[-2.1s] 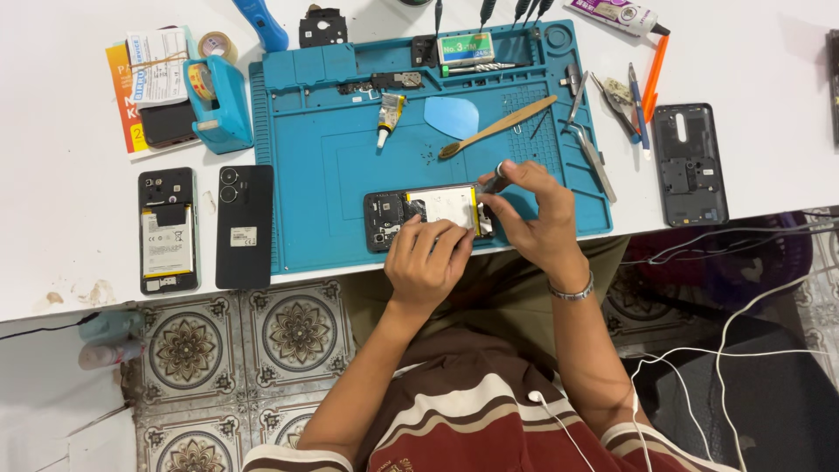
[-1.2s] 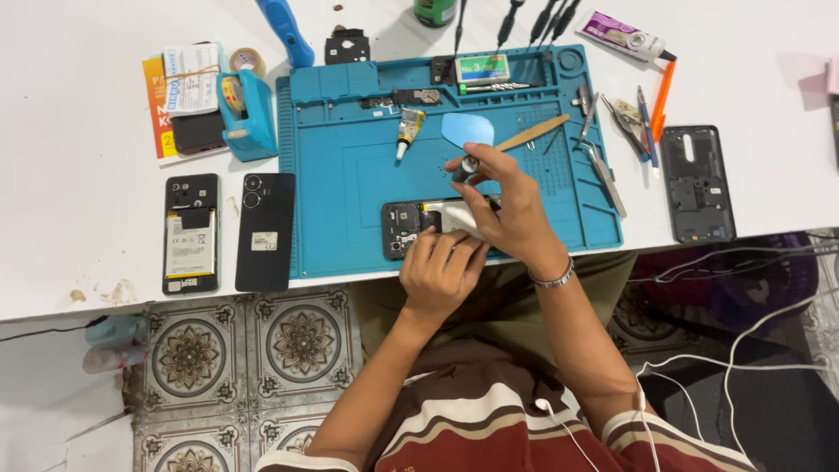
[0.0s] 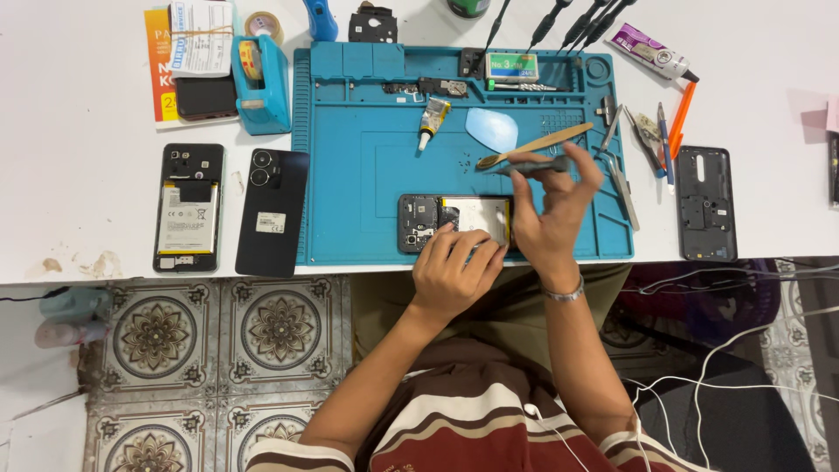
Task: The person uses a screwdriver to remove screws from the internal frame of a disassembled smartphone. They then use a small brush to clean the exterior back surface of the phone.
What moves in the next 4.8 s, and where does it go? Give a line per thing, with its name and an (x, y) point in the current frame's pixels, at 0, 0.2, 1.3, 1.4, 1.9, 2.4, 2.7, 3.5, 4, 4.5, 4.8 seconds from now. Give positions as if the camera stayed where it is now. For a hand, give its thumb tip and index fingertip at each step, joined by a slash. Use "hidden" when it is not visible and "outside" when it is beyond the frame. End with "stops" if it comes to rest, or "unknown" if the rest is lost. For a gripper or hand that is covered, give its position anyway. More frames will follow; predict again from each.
dark grey precision screwdriver: (532, 167) (639, 212) (774, 115) (802, 112) (832, 114) outside outside outside outside outside outside
opened smartphone with white and yellow battery: (459, 224) (510, 236) (617, 159) (637, 159) (661, 160) (670, 168) (674, 169) (737, 149) (748, 142) stops
left hand: (499, 243)/(492, 241) (564, 259)/(554, 252) (714, 155)/(707, 150) (733, 154)/(725, 149) (760, 156)/(754, 151) (775, 166)/(769, 162) (780, 168)/(774, 163) outside outside outside outside
right hand: (515, 174)/(559, 147) (616, 217)/(679, 201) (752, 119)/(824, 90) (771, 117)/outside (799, 122)/outside (816, 133)/outside (818, 138)/outside outside outside outside outside

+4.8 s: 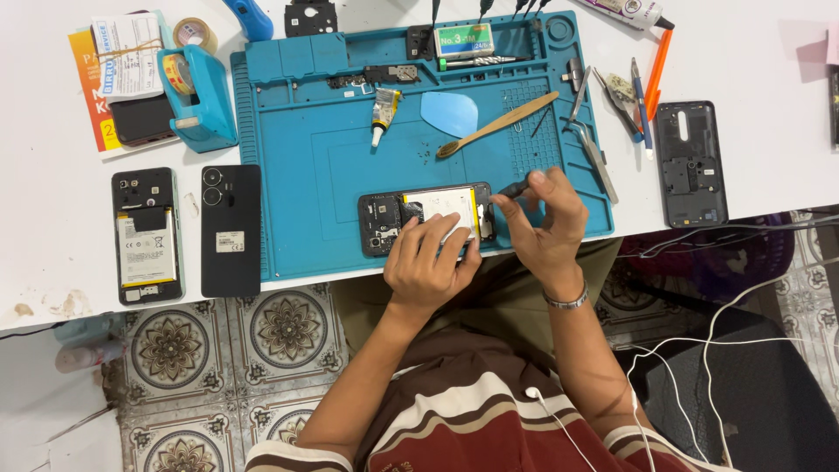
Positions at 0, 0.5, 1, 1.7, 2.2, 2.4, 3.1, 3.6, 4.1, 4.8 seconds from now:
dark grey precision screwdriver: (513, 191) (520, 172) (486, 120) (532, 140) (535, 192) (546, 192) (585, 196) (569, 231) (537, 231) (533, 233)
opened smartphone with white and yellow battery: (427, 219) (450, 217) (450, 213) (460, 223) stops
left hand: (469, 236)/(461, 231) (494, 229)/(487, 226) (496, 225)/(488, 220) (492, 223)/(475, 209) (490, 223)/(480, 217) (489, 225)/(483, 222) (476, 182)/(479, 189) (463, 223)/(475, 229) (456, 225)/(468, 232) (459, 235)/(469, 239)
right hand: (496, 198)/(531, 173) (505, 183)/(547, 154) (472, 125)/(501, 102) (523, 140)/(570, 109) (532, 192)/(569, 163) (547, 189)/(588, 164) (577, 197)/(628, 178) (557, 237)/(629, 230) (524, 235)/(594, 225) (518, 238)/(588, 224)

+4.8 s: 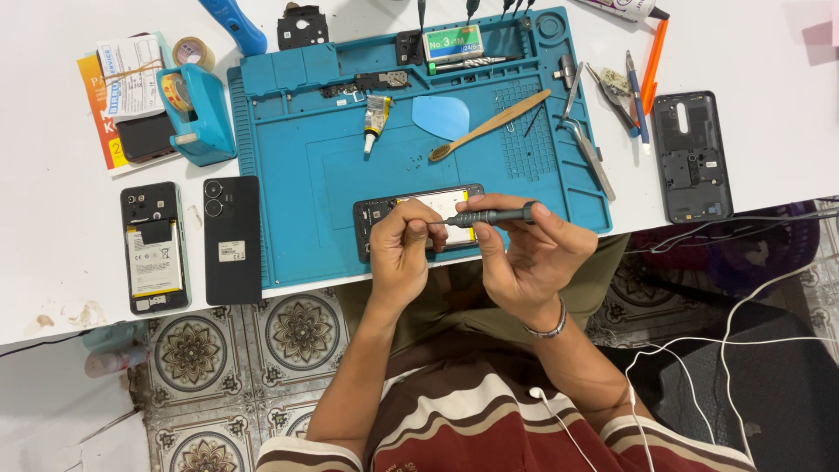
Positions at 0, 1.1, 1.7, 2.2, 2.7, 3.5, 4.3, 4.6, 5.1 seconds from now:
dark grey precision screwdriver: (488, 216) (548, 187) (537, 184) (519, 202) (524, 204) (536, 208) (562, 217) (574, 218) (550, 218)
opened smartphone with white and yellow battery: (421, 223) (421, 223) (440, 213) (445, 213) (447, 216) (463, 223) stops
left hand: (422, 223)/(437, 228) (475, 246)/(443, 204) (475, 244)/(432, 185) (479, 240)/(437, 185) (481, 242)/(438, 189) (450, 189)/(438, 165) (501, 199)/(497, 202) (482, 186)/(490, 203) (478, 193)/(483, 211)
right hand: (477, 222)/(538, 203) (534, 193)/(577, 165) (523, 191)/(557, 165) (521, 212)/(532, 188) (520, 215)/(541, 189) (524, 230)/(546, 199) (552, 225)/(592, 208) (553, 223)/(632, 217) (532, 223)/(603, 214)

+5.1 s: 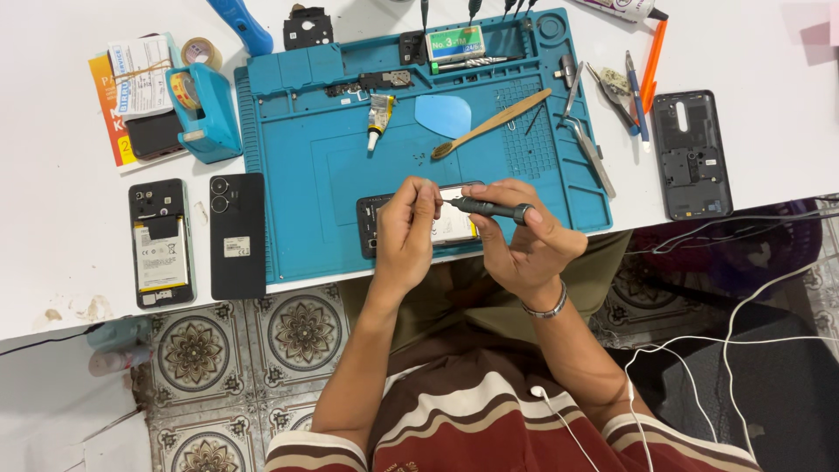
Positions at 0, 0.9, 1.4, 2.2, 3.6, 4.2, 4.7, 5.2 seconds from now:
dark grey precision screwdriver: (488, 208) (537, 197) (540, 198) (562, 197) (491, 178) (508, 170) (504, 170) (481, 180)
opened smartphone with white and yellow battery: (423, 219) (423, 219) (417, 222) (419, 225) (373, 214) (372, 217) (365, 217) (381, 213)
left hand: (428, 186)/(436, 205) (436, 251)/(407, 182) (432, 259)/(400, 200) (429, 253)/(407, 199) (373, 227)/(325, 189) (381, 268)/(387, 196) (374, 261)/(377, 191) (414, 246)/(377, 182)
right hand: (476, 214)/(532, 202) (524, 202)/(585, 198) (530, 203)/(589, 197) (550, 201)/(614, 194) (481, 184)/(531, 158) (500, 175)/(546, 149) (498, 174)/(541, 152) (472, 188)/(512, 161)

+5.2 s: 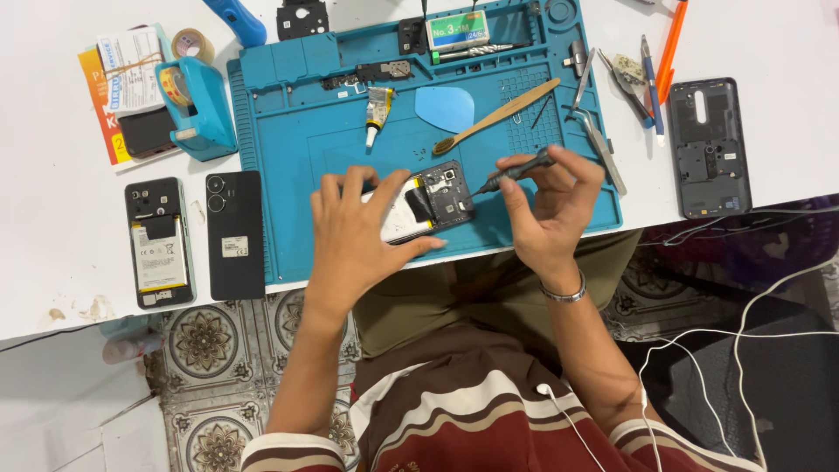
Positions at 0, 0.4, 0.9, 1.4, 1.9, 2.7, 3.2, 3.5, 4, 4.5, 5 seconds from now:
dark grey precision screwdriver: (514, 173) (493, 189) (486, 193) (468, 211) (468, 213) (441, 171) (418, 159) (431, 168) (452, 160) (449, 158) (431, 178)
left hand: (441, 243)/(403, 176) (435, 233)/(406, 170) (434, 238)/(375, 171) (411, 245)/(383, 180) (410, 255)/(384, 178) (436, 239)/(393, 180) (431, 233)/(384, 179) (388, 194)/(373, 168) (390, 197)/(382, 193) (396, 199)/(375, 202) (391, 201)/(384, 189)
right hand: (504, 181)/(549, 153) (486, 195)/(517, 173) (479, 201)/(503, 176) (474, 224)/(473, 205) (471, 224)/(472, 200) (442, 180)/(473, 152) (418, 166)/(435, 144) (429, 175)/(458, 146) (447, 165)/(480, 139) (446, 162)/(478, 136) (438, 183)/(459, 158)

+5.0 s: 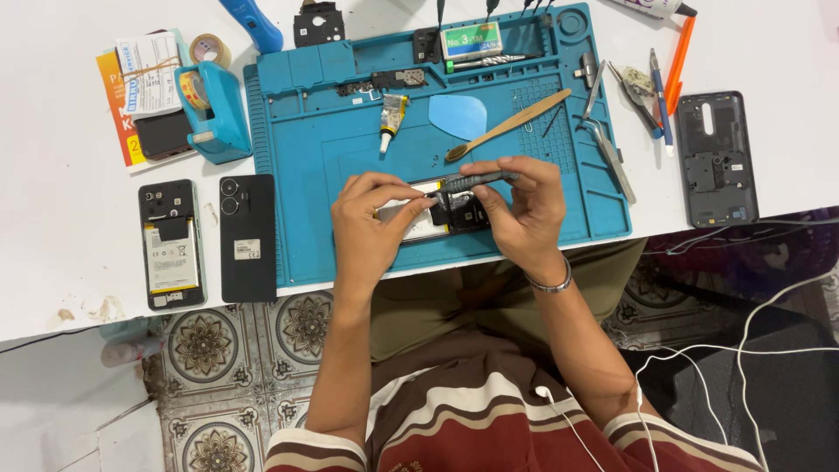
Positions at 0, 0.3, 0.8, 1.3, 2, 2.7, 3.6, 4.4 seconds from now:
dark grey precision screwdriver: (472, 181) (467, 183) (464, 184) (534, 151) (512, 165) (494, 171) (510, 166) (482, 190)
left hand: (427, 204)/(421, 191) (429, 204)/(419, 192) (429, 204)/(419, 193) (433, 202)/(413, 165) (406, 191)/(406, 173) (415, 190)/(413, 179) (427, 224)/(421, 209) (413, 202)/(403, 205)
right hand: (477, 186)/(503, 161) (473, 189)/(496, 163) (467, 192)/(485, 164) (525, 160)/(580, 118) (509, 171)/(540, 141) (499, 180)/(510, 155) (498, 176)/(533, 144) (471, 206)/(516, 172)

